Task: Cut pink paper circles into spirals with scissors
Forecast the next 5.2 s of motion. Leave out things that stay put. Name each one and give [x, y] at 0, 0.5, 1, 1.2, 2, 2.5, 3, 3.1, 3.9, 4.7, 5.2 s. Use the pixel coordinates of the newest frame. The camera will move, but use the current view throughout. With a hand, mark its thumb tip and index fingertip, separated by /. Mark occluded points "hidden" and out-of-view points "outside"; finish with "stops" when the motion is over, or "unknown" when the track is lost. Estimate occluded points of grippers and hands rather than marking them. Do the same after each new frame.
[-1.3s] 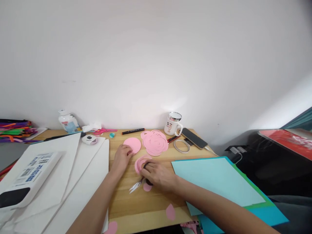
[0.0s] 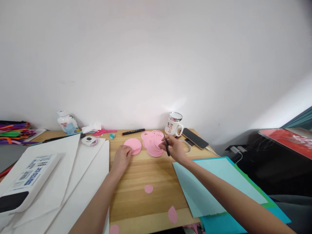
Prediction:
black-handled scissors: [167, 146] [148, 224] [155, 149] [154, 152] [150, 164] [150, 164] [151, 165] [151, 165] [152, 165] stops
pink paper circle: [133, 146] [133, 145] [139, 145] [140, 152] [134, 149] [134, 152] [134, 152] [135, 152] [136, 151] [138, 150] [138, 147]
left hand: [133, 151]/[135, 155] [130, 148]/[130, 148] [138, 148]/[136, 152] [144, 154]/[139, 166] [141, 152]/[137, 164] [142, 153]/[140, 152] [144, 154]/[143, 157] [144, 155]/[144, 156] [144, 154]/[141, 161] [145, 156]/[140, 165] [142, 152]/[136, 168]
right hand: [161, 145]/[162, 143] [138, 230]/[138, 217] [145, 150]/[149, 145] [145, 154]/[148, 150] [143, 171]/[143, 165] [143, 170]/[144, 166] [143, 171]/[146, 166] [143, 172]/[146, 164] [144, 169]/[146, 164] [146, 166]/[147, 162] [143, 167]/[148, 163]

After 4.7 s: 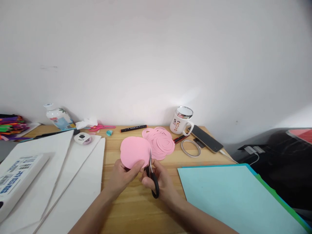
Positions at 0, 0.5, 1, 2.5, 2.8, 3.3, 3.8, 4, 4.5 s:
left hand: [143, 163]/[137, 175] [139, 159]/[130, 178] [143, 163]/[141, 164] [143, 165]/[139, 167] [143, 163]/[136, 174] [141, 161]/[131, 177] [143, 160]/[135, 175] [144, 164]/[135, 175] [140, 158]/[133, 176]

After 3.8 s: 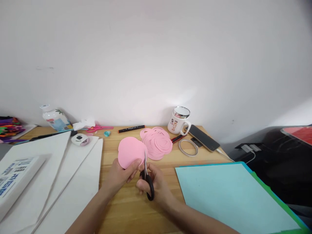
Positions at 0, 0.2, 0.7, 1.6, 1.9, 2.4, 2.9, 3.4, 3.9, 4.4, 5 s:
right hand: [136, 182]/[141, 173] [139, 182]/[145, 168] [136, 178]/[144, 170] [138, 177]/[145, 164] [135, 181]/[143, 166] [135, 178]/[143, 165] [136, 179]/[144, 163] [137, 175]/[144, 164] [136, 177]/[145, 161] [137, 177]/[145, 162] [135, 181]/[142, 166]

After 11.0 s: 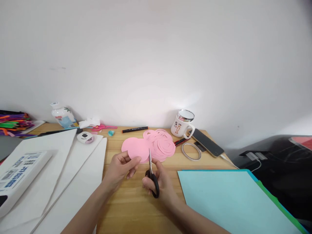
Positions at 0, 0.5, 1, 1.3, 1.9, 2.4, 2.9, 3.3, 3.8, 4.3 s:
left hand: [142, 158]/[136, 165] [144, 163]/[135, 171] [143, 160]/[139, 166] [141, 156]/[135, 165] [144, 163]/[137, 168] [143, 160]/[136, 167] [141, 157]/[135, 165] [145, 163]/[139, 170] [144, 162]/[139, 170] [143, 159]/[137, 166]

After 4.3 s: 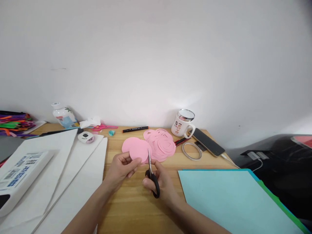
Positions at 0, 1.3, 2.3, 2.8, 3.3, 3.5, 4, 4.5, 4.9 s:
right hand: [140, 182]/[145, 165] [139, 183]/[144, 165] [138, 184]/[144, 166] [139, 183]/[145, 165] [140, 180]/[144, 164] [139, 181]/[142, 164] [139, 178]/[146, 161] [141, 175]/[146, 161] [141, 175]/[145, 162]

